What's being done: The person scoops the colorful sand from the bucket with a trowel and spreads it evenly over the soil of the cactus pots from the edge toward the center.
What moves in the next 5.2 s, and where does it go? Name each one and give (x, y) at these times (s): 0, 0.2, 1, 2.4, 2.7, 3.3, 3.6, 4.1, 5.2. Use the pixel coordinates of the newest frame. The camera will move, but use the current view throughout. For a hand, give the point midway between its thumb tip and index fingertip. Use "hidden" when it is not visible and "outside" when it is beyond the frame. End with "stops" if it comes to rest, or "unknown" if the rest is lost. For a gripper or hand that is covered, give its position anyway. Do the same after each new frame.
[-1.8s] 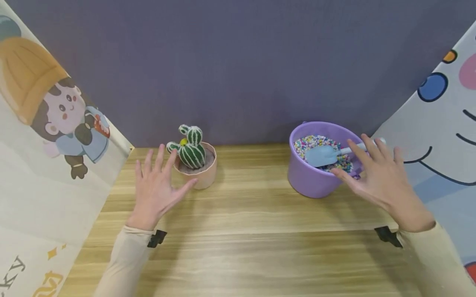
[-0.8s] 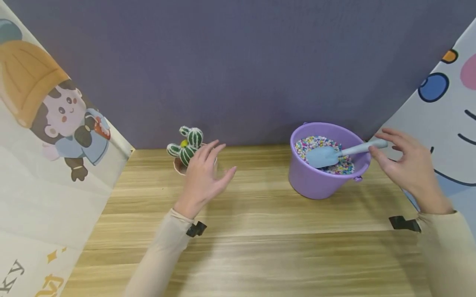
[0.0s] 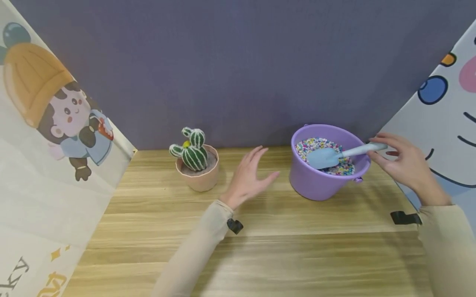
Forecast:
light blue trowel: (340, 155) (340, 155) (340, 155) (370, 148) (355, 152) (340, 154) (346, 153) (351, 150) (349, 144)
left hand: (276, 161) (284, 160) (306, 156) (312, 160) (312, 160) (312, 161) (312, 160) (311, 158) (304, 159)
right hand: (374, 147) (372, 148) (365, 150) (401, 144) (384, 147) (365, 151) (373, 150) (381, 147) (382, 141)

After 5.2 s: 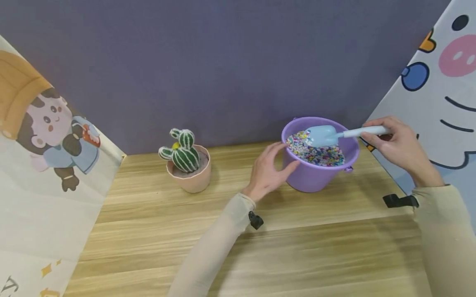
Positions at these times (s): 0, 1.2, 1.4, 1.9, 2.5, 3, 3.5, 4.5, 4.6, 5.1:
light blue trowel: (338, 135) (311, 137) (306, 139) (293, 141) (278, 142) (259, 146) (248, 148) (230, 148) stops
left hand: (295, 153) (258, 158) (253, 159) (236, 159) (223, 162) (193, 164) (180, 165) (184, 165) stops
right hand: (369, 131) (339, 134) (333, 135) (319, 136) (304, 138) (283, 140) (270, 142) (244, 139) stops

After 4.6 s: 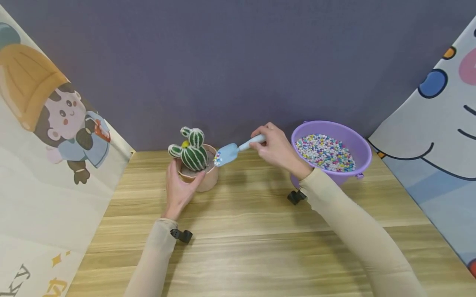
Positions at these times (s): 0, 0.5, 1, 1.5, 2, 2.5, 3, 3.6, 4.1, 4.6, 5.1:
light blue trowel: (239, 149) (237, 148) (236, 147) (235, 147) (236, 148) (237, 149) (238, 149) (244, 146) (257, 144) (268, 144) (282, 142)
left hand: (193, 164) (194, 165) (194, 165) (193, 166) (198, 166) (195, 166) (196, 167) (181, 158) (176, 153) (192, 156) (210, 160)
right hand: (253, 141) (250, 139) (249, 139) (247, 138) (248, 139) (250, 140) (251, 140) (260, 137) (275, 135) (289, 135) (302, 135)

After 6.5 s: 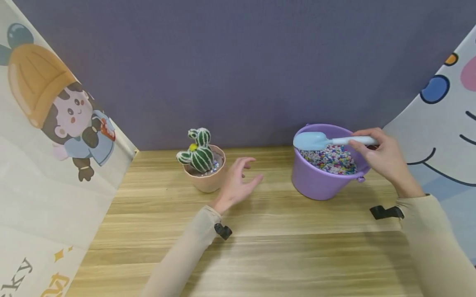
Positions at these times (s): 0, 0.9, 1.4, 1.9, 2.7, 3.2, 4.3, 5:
light blue trowel: (328, 141) (339, 147) (341, 152) (357, 151) (344, 154) (340, 155) (347, 152) (350, 148)
left hand: (261, 168) (289, 160) (304, 155) stops
right hand: (357, 139) (369, 144) (370, 149) (387, 146) (370, 151) (366, 154) (376, 152) (380, 148)

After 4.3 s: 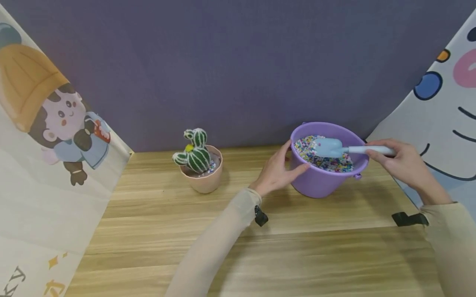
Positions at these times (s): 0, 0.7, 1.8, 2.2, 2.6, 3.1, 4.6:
light blue trowel: (344, 149) (347, 145) (328, 141) (321, 140) (314, 141) (302, 143) (277, 148)
left hand: (303, 151) (301, 152) (275, 155) (268, 157) (261, 158) (249, 158) (190, 154)
right hand: (372, 149) (376, 145) (355, 140) (347, 140) (340, 139) (327, 140) (300, 144)

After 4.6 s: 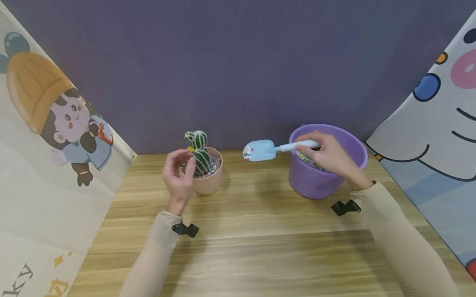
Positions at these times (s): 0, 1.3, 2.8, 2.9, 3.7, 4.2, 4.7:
light blue trowel: (276, 149) (255, 155) (239, 159) stops
left hand: (191, 155) (192, 166) (199, 167) (200, 166) (201, 166) stops
right hand: (298, 146) (275, 149) (254, 152) (254, 151) (253, 150) stops

